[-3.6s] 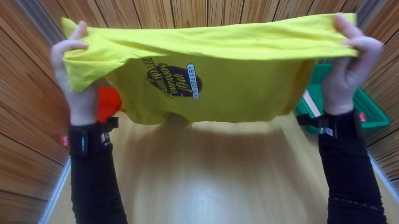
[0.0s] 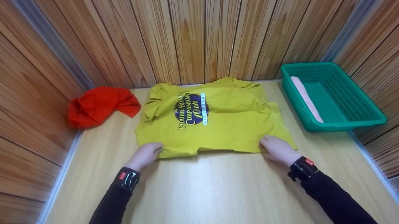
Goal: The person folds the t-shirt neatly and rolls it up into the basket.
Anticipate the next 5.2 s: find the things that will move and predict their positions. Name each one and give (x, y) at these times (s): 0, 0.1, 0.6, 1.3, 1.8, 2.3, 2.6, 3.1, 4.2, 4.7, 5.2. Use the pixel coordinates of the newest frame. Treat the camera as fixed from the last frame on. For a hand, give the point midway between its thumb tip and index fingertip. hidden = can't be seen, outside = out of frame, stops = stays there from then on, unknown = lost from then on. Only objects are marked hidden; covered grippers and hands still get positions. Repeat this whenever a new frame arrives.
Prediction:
yellow printed t-shirt: hidden (212, 121) (209, 130) stops

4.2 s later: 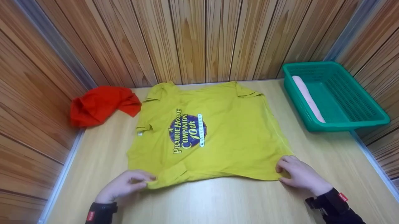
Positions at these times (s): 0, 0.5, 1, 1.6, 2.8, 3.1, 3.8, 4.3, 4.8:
yellow printed t-shirt: (209, 133) (209, 133) (209, 133) (209, 133) (209, 133) (209, 132) (209, 128) (209, 125) (209, 121)
left hand: (154, 183) (162, 188) (165, 184) (166, 185) (161, 170) (153, 156) (159, 130) (165, 117) (167, 106)
right hand: (283, 177) (283, 177) (283, 177) (283, 174) (289, 168) (290, 162) (291, 148) (290, 141) (286, 131)

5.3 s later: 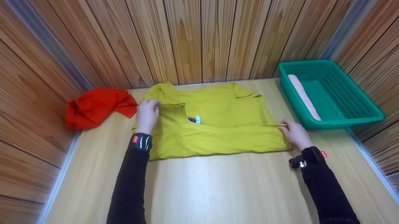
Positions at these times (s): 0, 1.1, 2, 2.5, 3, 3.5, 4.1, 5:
yellow printed t-shirt: (206, 122) (206, 122) (206, 122) (206, 122) (206, 122) (205, 127) (202, 142) (202, 144)
left hand: (162, 105) (162, 105) (162, 112) (148, 128) (141, 147) (133, 158) (127, 177) (162, 149)
right hand: (282, 127) (276, 121) (276, 121) (277, 121) (282, 125) (284, 139) (287, 154) (281, 151)

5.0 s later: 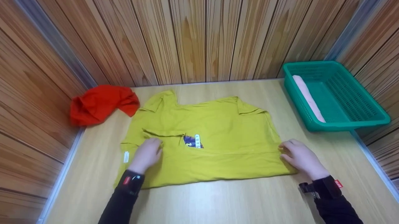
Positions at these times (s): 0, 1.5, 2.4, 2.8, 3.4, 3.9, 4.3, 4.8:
yellow printed t-shirt: (204, 143) (204, 143) (206, 147) (208, 152) (209, 153) stops
left hand: (164, 148) (162, 140) (160, 156) (162, 161) (163, 163) (165, 165) (164, 165) (163, 133)
right hand: (284, 153) (274, 147) (279, 155) (283, 160) (285, 163) (287, 165) (283, 154) (261, 126)

